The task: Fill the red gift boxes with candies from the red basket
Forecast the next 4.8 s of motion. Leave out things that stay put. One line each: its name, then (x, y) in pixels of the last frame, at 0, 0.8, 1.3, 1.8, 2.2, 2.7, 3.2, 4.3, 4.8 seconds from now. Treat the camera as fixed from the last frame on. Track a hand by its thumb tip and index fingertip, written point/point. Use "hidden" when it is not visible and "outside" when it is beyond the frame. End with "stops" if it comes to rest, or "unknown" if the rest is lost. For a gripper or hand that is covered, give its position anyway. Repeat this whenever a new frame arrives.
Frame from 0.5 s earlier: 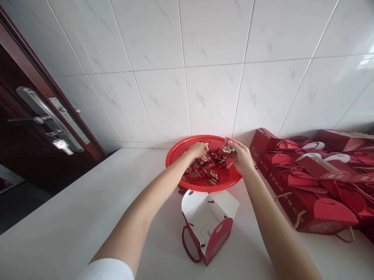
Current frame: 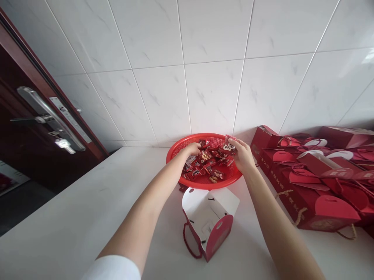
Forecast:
left hand: (200, 156)/(202, 153) (209, 149)/(209, 153) (215, 142)/(211, 146) (220, 141)/(220, 145) (210, 163)/(215, 162) (208, 159)/(213, 159) (207, 162)/(204, 161) (211, 159)/(214, 157) (198, 172)/(204, 173)

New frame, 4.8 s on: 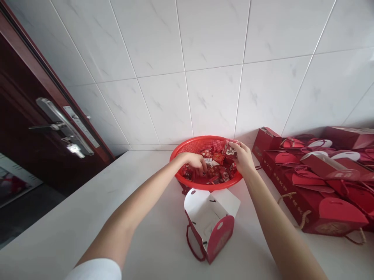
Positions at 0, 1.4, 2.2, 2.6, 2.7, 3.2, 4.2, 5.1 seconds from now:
bunch of red and white wrapped candies: (231, 150) (230, 150) (229, 151) (228, 149) (228, 149) (229, 149) (223, 156) (228, 152)
left hand: (200, 174)/(206, 176) (206, 165)/(210, 165) (206, 155)/(210, 154) (204, 154)/(206, 156) (204, 155)/(205, 157) (200, 159)/(198, 157) (197, 157)/(201, 158) (193, 193)/(197, 189)
right hand: (228, 142)/(230, 143) (227, 142)/(229, 143) (225, 142)/(227, 143) (226, 142)/(226, 143) (226, 142)/(226, 143) (226, 142)/(226, 143) (218, 152)/(218, 154) (224, 143)/(225, 144)

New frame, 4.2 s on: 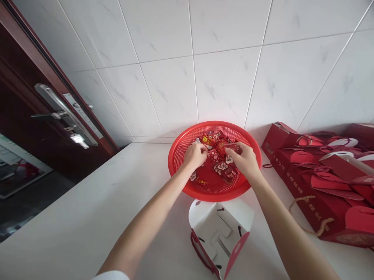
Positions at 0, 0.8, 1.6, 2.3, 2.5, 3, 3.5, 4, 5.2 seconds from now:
red gift box with red cord handle: (220, 240) (220, 240) (220, 240) (220, 240) (224, 241) (220, 232) (218, 234) (218, 233) (228, 235)
bunch of red and white wrapped candies: (233, 152) (238, 148) (258, 168) (258, 183) (255, 187) (240, 189) (214, 241) (214, 241) hidden
small red wrapped candy: hidden hidden (206, 174) (221, 267) (221, 267) (221, 267) hidden hidden hidden
left hand: (203, 151)/(207, 153) (198, 189)/(202, 185) (195, 181)/(203, 181) (220, 211)/(219, 202) (208, 205)/(212, 203) (215, 194)/(213, 192) (216, 196)/(213, 195) (215, 194)/(215, 194) (217, 217)/(232, 194)
right hand: (226, 147)/(226, 150) (235, 138)/(235, 139) (250, 157)/(241, 155) (245, 173)/(238, 172) (241, 182)/(234, 181) (226, 188)/(221, 188) (211, 210)/(208, 221) (240, 196)/(230, 193) (259, 267)/(254, 251)

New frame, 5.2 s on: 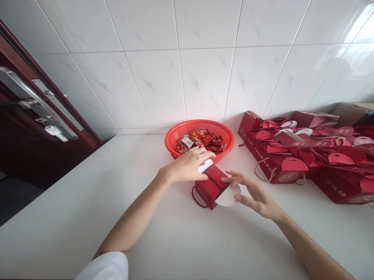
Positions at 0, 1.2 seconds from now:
red gift box with red cord handle: (214, 186) (226, 188)
left hand: (206, 177)/(216, 161) (230, 199)/(226, 180)
right hand: (233, 196)/(230, 189) (240, 171)/(238, 172)

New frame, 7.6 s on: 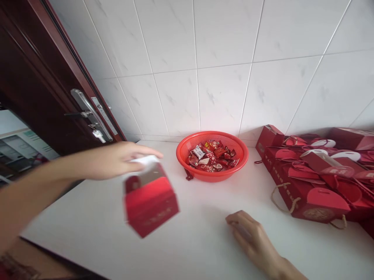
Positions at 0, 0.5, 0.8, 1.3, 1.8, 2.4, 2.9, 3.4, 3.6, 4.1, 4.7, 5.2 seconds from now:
red gift box with gold emblem: hidden (214, 210) (211, 217) (209, 218) (211, 214) (208, 204) stops
right hand: (234, 225)/(227, 226) (234, 211)/(223, 199) (232, 202)/(231, 209) (215, 204)/(225, 208) (231, 223)/(223, 190) (228, 213)/(221, 182) (230, 139)/(231, 141) (230, 142)/(229, 141) (231, 137)/(231, 139) (225, 141)/(228, 139) (223, 144)/(227, 141) (226, 139)/(229, 143)

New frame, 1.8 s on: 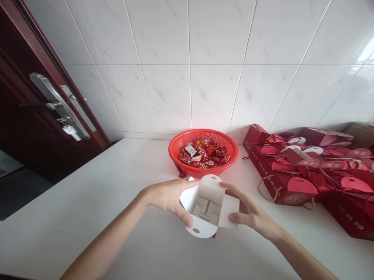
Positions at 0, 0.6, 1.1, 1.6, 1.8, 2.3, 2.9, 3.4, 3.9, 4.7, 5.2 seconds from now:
red gift box with gold emblem: (207, 208) (204, 199) stops
left hand: (195, 230)/(208, 183) (189, 206)/(197, 173) (208, 154)/(214, 153) (218, 151)/(217, 152) (216, 141)/(219, 140) (214, 134)/(218, 132) (220, 133)/(217, 136) (224, 141)/(221, 141) (222, 144)/(222, 142) (203, 164)/(209, 158) (217, 138)/(216, 135)
right hand: (228, 214)/(218, 185) (225, 205)/(216, 177) (224, 137)/(224, 139) (222, 139)/(221, 138) (224, 134)/(223, 136) (219, 138)/(221, 137) (217, 141)/(220, 138) (220, 136)/(222, 140) (221, 134)/(222, 137) (224, 133)/(224, 138) (225, 133)/(224, 135)

